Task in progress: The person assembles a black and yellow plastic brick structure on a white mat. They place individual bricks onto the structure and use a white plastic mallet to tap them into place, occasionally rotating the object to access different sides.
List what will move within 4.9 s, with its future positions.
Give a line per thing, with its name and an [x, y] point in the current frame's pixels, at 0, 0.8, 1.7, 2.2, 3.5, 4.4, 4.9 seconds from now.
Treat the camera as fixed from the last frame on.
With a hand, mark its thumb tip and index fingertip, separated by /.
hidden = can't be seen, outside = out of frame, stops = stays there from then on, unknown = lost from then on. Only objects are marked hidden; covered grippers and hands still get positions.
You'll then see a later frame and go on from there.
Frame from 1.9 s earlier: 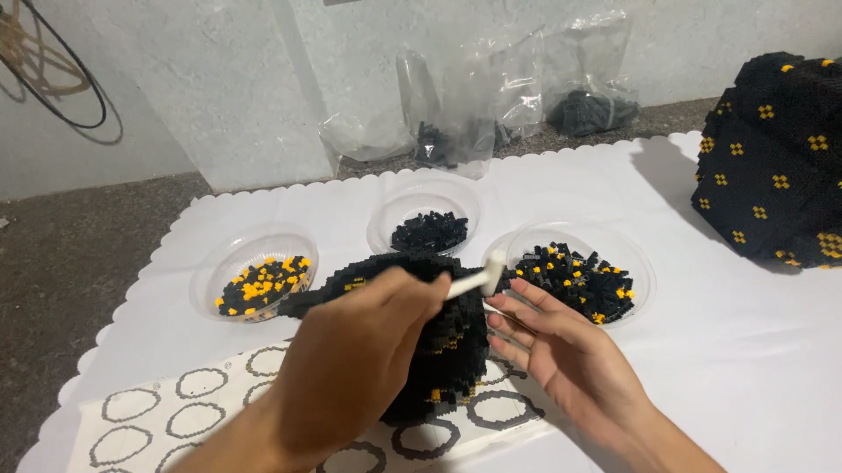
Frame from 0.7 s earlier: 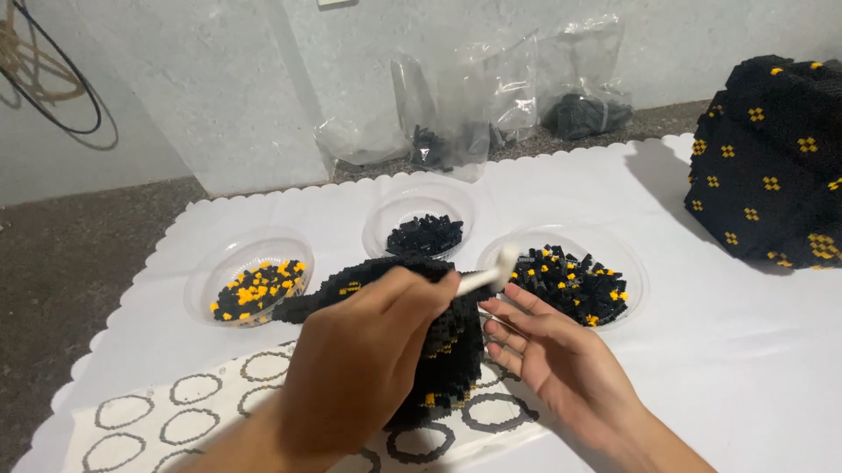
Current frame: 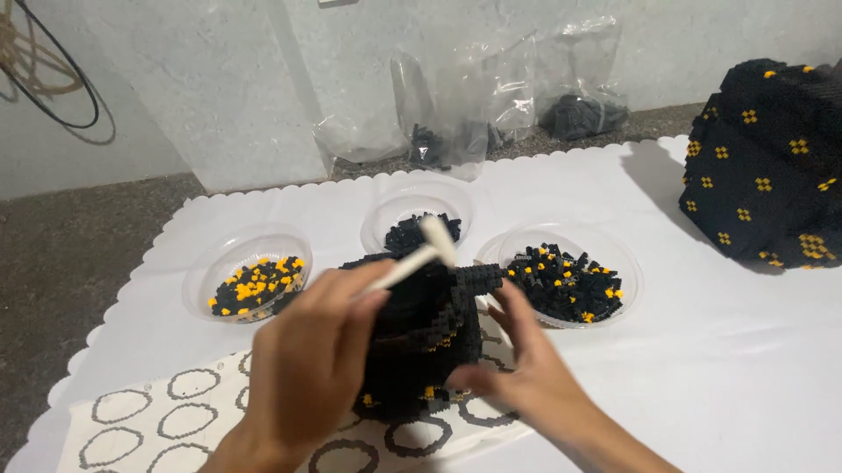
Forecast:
white plastic mallet: [412, 261] [299, 245] [315, 256] [316, 257] [320, 260] [277, 262] [288, 276]
hollow black and yellow brick structure with side tabs: [408, 335] [385, 302] [390, 295] [388, 295] [390, 296] [386, 292] [379, 302]
left hand: [372, 296]/[385, 270] [287, 283]/[286, 263] [307, 291]/[305, 269] [310, 292]/[303, 269] [313, 295]/[305, 276] [281, 291]/[286, 271] [286, 305]/[292, 276]
right hand: [455, 367]/[497, 284] [427, 317]/[452, 248] [494, 256]/[515, 199] [482, 245]/[475, 192] [483, 240]/[459, 170] [471, 234]/[446, 196] [460, 254]/[433, 222]

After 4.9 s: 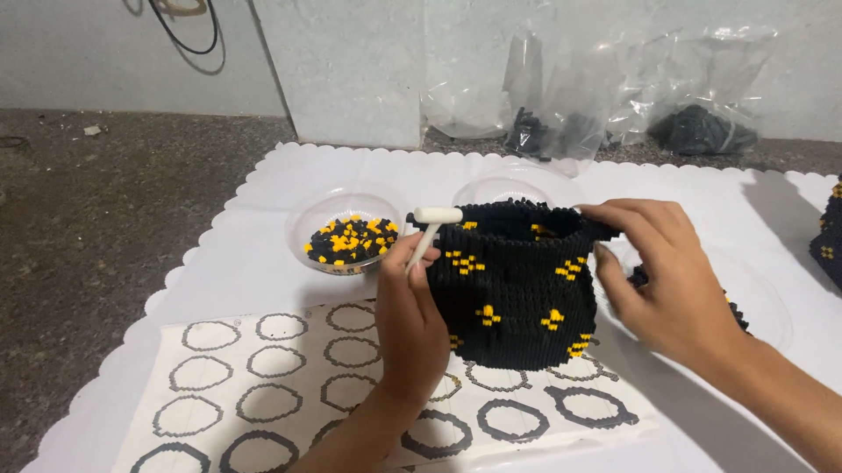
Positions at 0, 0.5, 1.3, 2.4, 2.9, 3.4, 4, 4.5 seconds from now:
white plastic mallet: [426, 238] [420, 235] [447, 257] [394, 211] [383, 304] [360, 337] stops
hollow black and yellow brick structure with side tabs: [509, 285] [513, 294] [523, 324] [602, 272] [665, 235] [585, 279] [542, 288] [533, 297]
left hand: [414, 267]/[420, 238] [409, 267]/[413, 243] [427, 292]/[422, 268] [376, 220]/[375, 235] [380, 302]/[375, 324] [542, 339]/[496, 218] [518, 348]/[476, 254] [495, 343]/[457, 283]
right hand: [607, 252]/[583, 212] [612, 283]/[672, 217] [560, 403]/[561, 322] [639, 356]/[671, 266] [706, 317]/[751, 242] [620, 357]/[655, 291] [592, 353]/[630, 307] [594, 350]/[632, 330]

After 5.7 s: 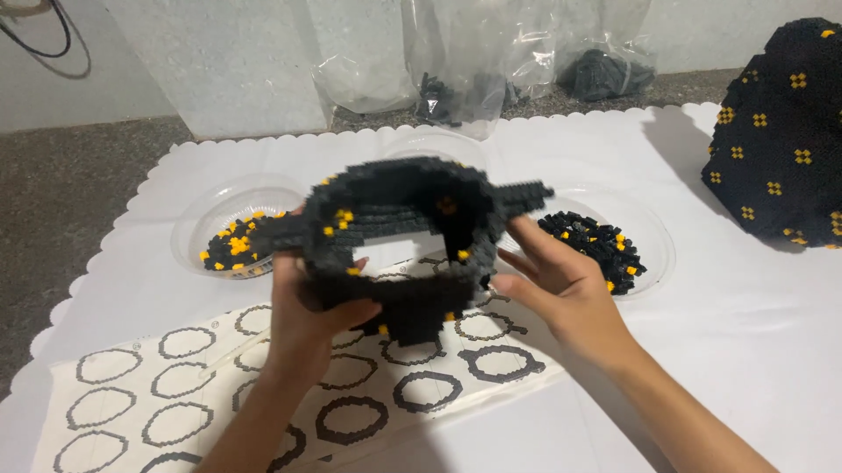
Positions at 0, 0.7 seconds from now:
right hand: [495, 286]/[502, 220] [512, 273]/[501, 228]

